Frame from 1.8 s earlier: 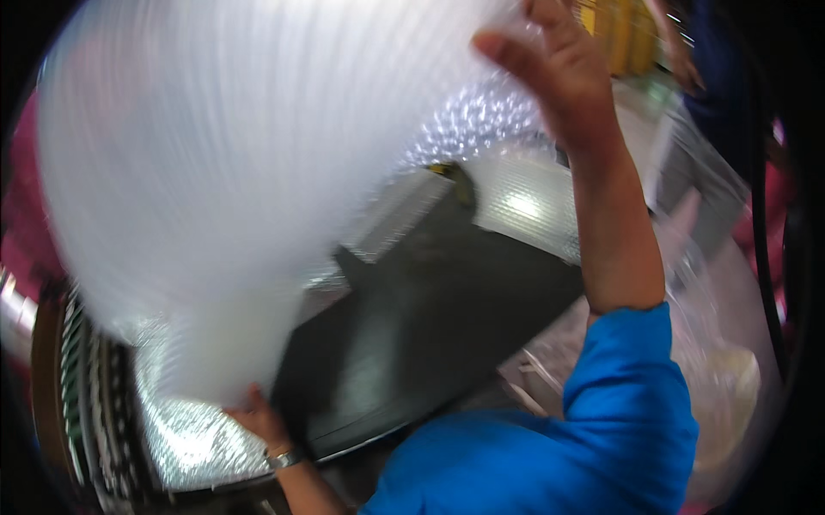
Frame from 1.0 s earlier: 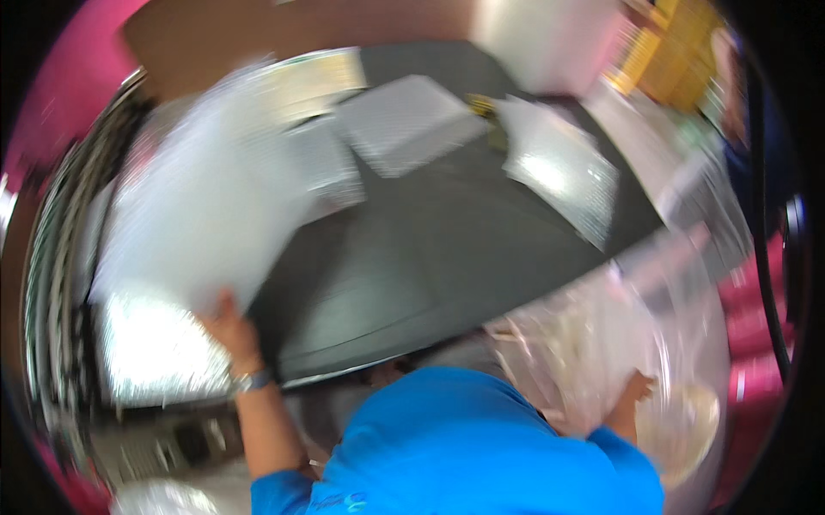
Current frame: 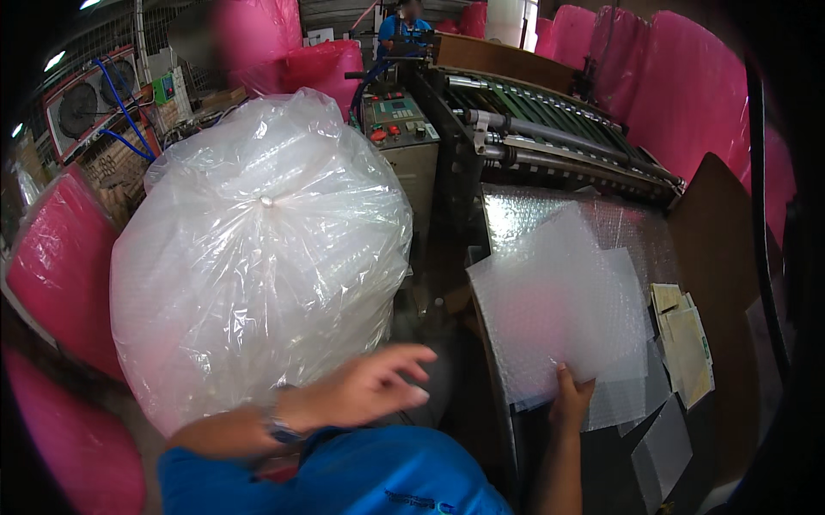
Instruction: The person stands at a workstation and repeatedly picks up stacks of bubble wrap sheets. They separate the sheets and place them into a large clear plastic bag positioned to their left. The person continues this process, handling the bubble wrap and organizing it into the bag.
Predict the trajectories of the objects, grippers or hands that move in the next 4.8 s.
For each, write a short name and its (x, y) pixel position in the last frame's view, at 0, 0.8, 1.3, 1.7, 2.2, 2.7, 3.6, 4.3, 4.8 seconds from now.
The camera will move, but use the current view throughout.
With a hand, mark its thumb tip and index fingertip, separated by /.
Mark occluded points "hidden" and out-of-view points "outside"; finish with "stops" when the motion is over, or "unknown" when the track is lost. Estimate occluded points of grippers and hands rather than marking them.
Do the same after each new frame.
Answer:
small stack of bubble wrap sheets: (557, 306) (309, 157) (274, 119) (281, 148) hidden hidden hidden hidden hidden
large clear plastic bag: (264, 257) (263, 241) (256, 238) (247, 189) (317, 221) (595, 274) stops
thick stack of bubble wrap sheets: hidden hidden hidden hidden hidden (609, 400) (624, 425) (623, 420) (618, 383)
left hand: (418, 390)/(423, 351) (171, 93)/(168, 64) (194, 53)/(198, 29) (226, 63)/(247, 26) (273, 178)/(275, 155) (449, 66)/(471, 47) (603, 274)/(608, 241) (624, 334)/(616, 317) (585, 319)/(587, 302)
right hand: (564, 366)/(584, 347) (362, 156)/(360, 133) (311, 131)/(300, 116) (267, 154)/(285, 148) (386, 91)/(408, 75) (645, 384)/(659, 375) (571, 447)/(597, 435) (562, 451)/(593, 433) outside

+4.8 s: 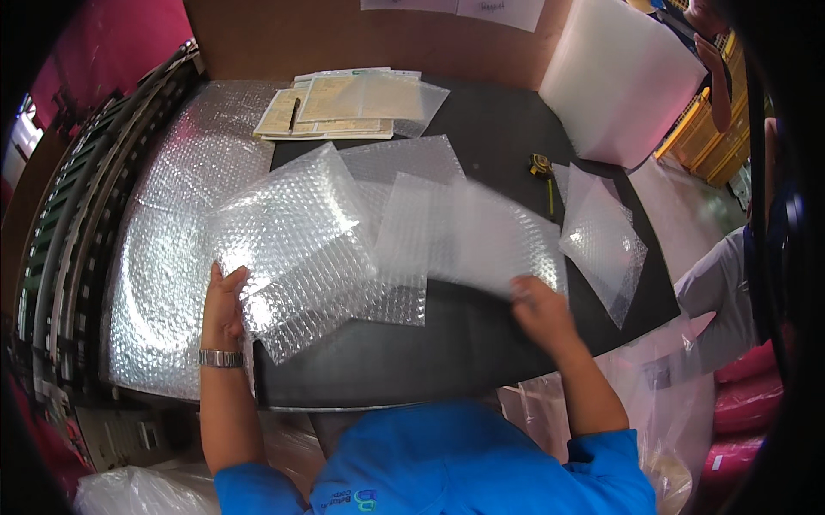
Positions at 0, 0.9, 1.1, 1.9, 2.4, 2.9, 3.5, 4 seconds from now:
thick stack of bubble wrap sheets: (335, 251) (366, 267) (363, 266) (400, 303) (436, 231) (415, 241) (442, 235) (395, 305)
left hand: (245, 273)/(231, 254) (295, 299)/(250, 267) (297, 296)/(249, 265) (337, 323)/(285, 281) (346, 335)/(309, 263) (327, 324)/(266, 238) (258, 298)/(251, 224) (319, 244)/(303, 202)
right hand: (518, 301)/(519, 285) (435, 165)/(448, 147) (448, 189)/(459, 157) (547, 293)/(495, 260) (560, 293)/(553, 248) (538, 262)/(540, 189) (546, 242)/(531, 182) (449, 257)/(431, 209)

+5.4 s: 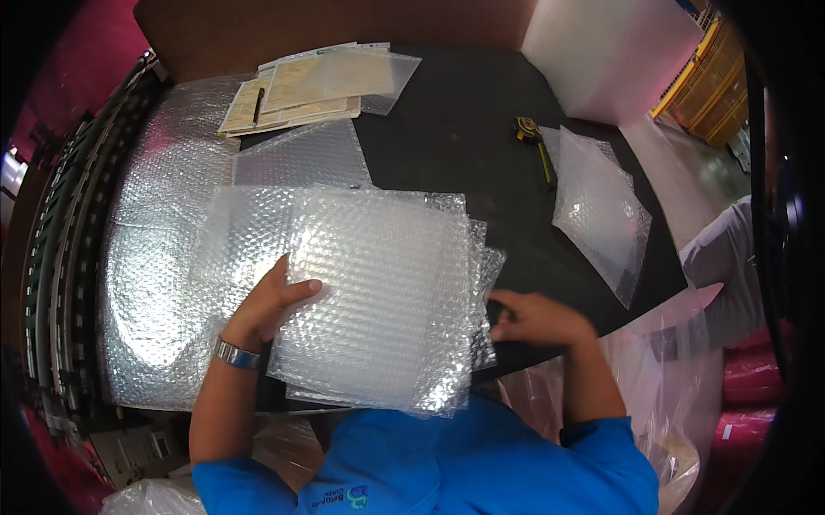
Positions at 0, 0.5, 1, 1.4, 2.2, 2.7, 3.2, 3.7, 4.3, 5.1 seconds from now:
thick stack of bubble wrap sheets: (380, 303) (478, 251) (459, 230) (487, 225) (493, 200) (422, 255) (426, 212) (390, 260) (383, 216) (383, 218)
left hand: (325, 286)/(314, 248) (381, 344)/(381, 275) (368, 349)/(345, 261) (390, 311)/(362, 243) (390, 255)/(364, 218) (341, 195)/(342, 209) (352, 160)/(365, 153) (318, 229)/(319, 209) (285, 329)/(271, 270) (327, 333)/(302, 271)
right hand: (491, 341)/(493, 304) (559, 256)/(548, 222) (527, 287)/(538, 225) (531, 275)/(533, 232) (545, 242)/(518, 233) (499, 280)/(498, 259) (514, 242)/(504, 228) (455, 248)/(468, 217) (492, 285)/(487, 169) (477, 278)/(472, 190)

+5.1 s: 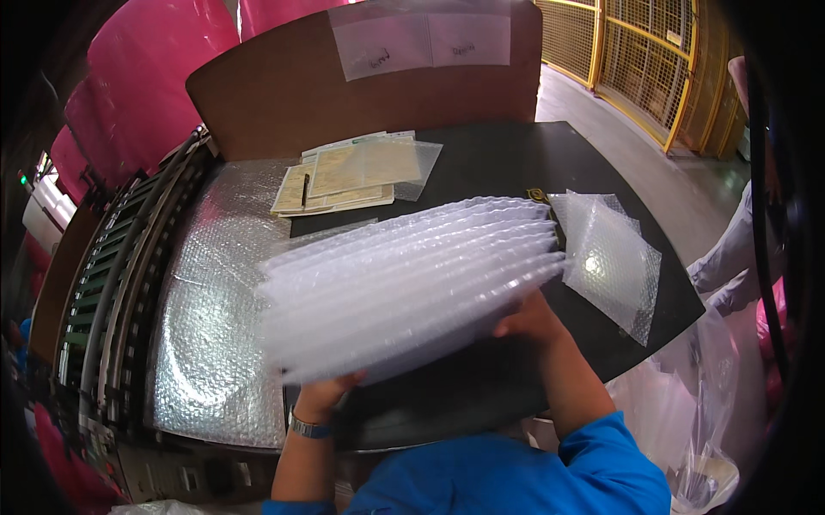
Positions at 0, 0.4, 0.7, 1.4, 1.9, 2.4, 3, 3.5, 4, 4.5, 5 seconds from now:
thick stack of bubble wrap sheets: (412, 290) (413, 320) (420, 309) (387, 285) (359, 291) (359, 273) (251, 299) (260, 315) (278, 325) (299, 332) (212, 311)
bubble wrap sheet: hidden hidden hidden hidden hidden hidden hidden hidden hidden (205, 329) (449, 170)
left hand: (367, 383)/(347, 335) (364, 404)/(359, 347) (380, 389)/(366, 347) (399, 349)/(342, 287) (358, 389)/(324, 315) (346, 359)/(311, 321) (268, 375)/(231, 372) (274, 387)/(250, 379) (290, 394)/(266, 384) (288, 388)/(265, 378) (216, 383)/(206, 365)
right hand: (491, 333)/(485, 262) (502, 322)/(496, 257) (485, 311)/(483, 272) (496, 293)/(502, 243) (481, 321)/(462, 244) (452, 298)/(458, 230) (428, 326)/(418, 296) (430, 280)/(426, 259) (318, 260)/(308, 252) (254, 196)/(243, 185) (523, 195)/(528, 183)

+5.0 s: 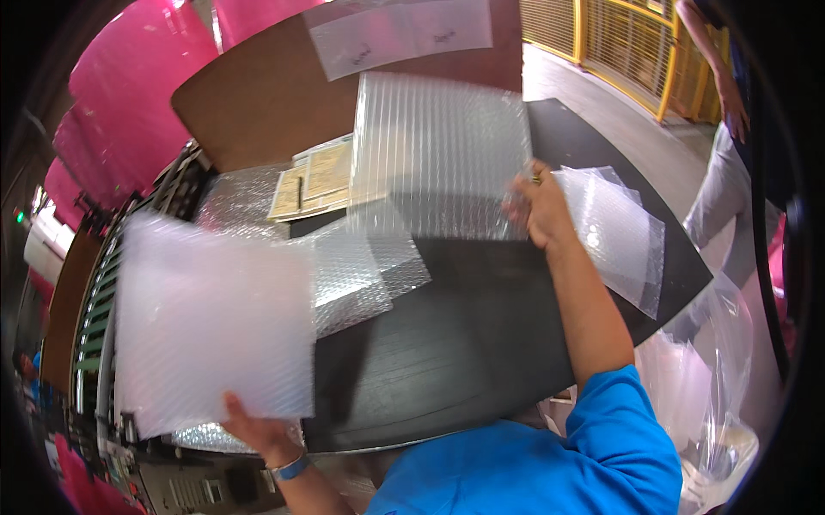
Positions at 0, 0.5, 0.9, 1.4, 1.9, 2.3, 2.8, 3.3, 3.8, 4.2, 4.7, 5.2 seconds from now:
thick stack of bubble wrap sheets: (219, 322) (417, 295) (560, 299) (663, 412) (670, 400) stops
bubble wrap sheet: (441, 157) (623, 243) stops
bubble wrap sheet: (384, 257) (384, 257) (384, 257) (384, 257) (480, 275) (479, 284) (472, 293) (473, 290) (473, 290) (473, 290) (473, 290) (484, 277)
left hand: (229, 393)/(217, 376) (346, 365)/(355, 332) (514, 391)/(525, 322) (491, 322)/(487, 288) (495, 312)/(489, 276) (482, 323)/(476, 297) (477, 314)/(467, 297) (481, 313)/(470, 297) (480, 316)/(467, 300) (481, 319)/(473, 297) (471, 315)/(466, 302) (475, 294)/(470, 295)
right hand: (517, 174)/(522, 163) (565, 319)/(499, 266) (642, 359)/(653, 300) (678, 450)/(692, 449) (672, 351)/(685, 334) (514, 370)/(516, 346) (511, 369)/(515, 349) (517, 367)/(521, 348) (512, 368)/(516, 349) (500, 363)/(507, 333) (496, 364)/(502, 334) (525, 332)/(551, 299)

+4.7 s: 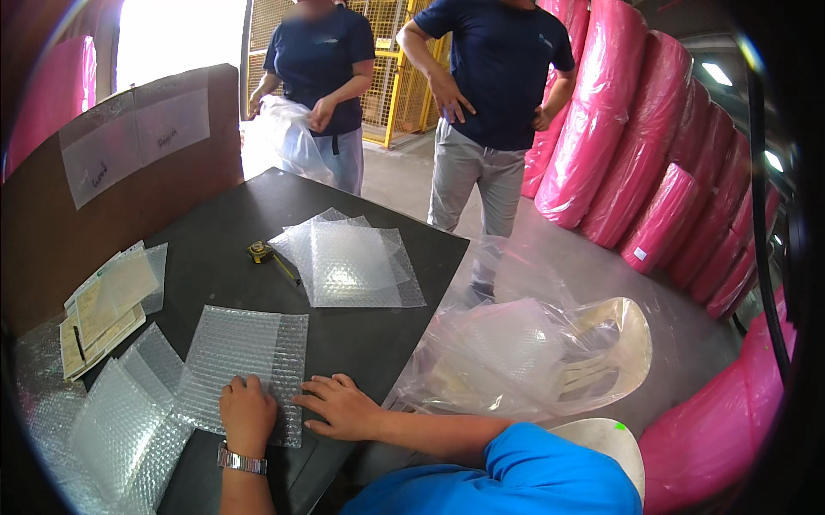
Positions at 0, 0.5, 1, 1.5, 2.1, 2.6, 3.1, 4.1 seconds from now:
bubble wrap sheet: (245, 371) (249, 358) (223, 380) (223, 381) (243, 369) (263, 400) (240, 370) (218, 409)
left hand: (263, 396)/(251, 388) (249, 376)/(246, 378) (268, 408)/(249, 390) (267, 411)/(253, 393) (286, 422)/(283, 400) (302, 450)/(280, 434) (273, 513)/(250, 510) (282, 514)/(272, 514)
right hand: (311, 423)/(297, 397) (310, 384)/(319, 345) (282, 403)/(265, 362) (288, 402)/(280, 372) (293, 369)/(277, 364) (297, 399)/(288, 370) (283, 367)/(266, 339) (255, 398)/(237, 385)

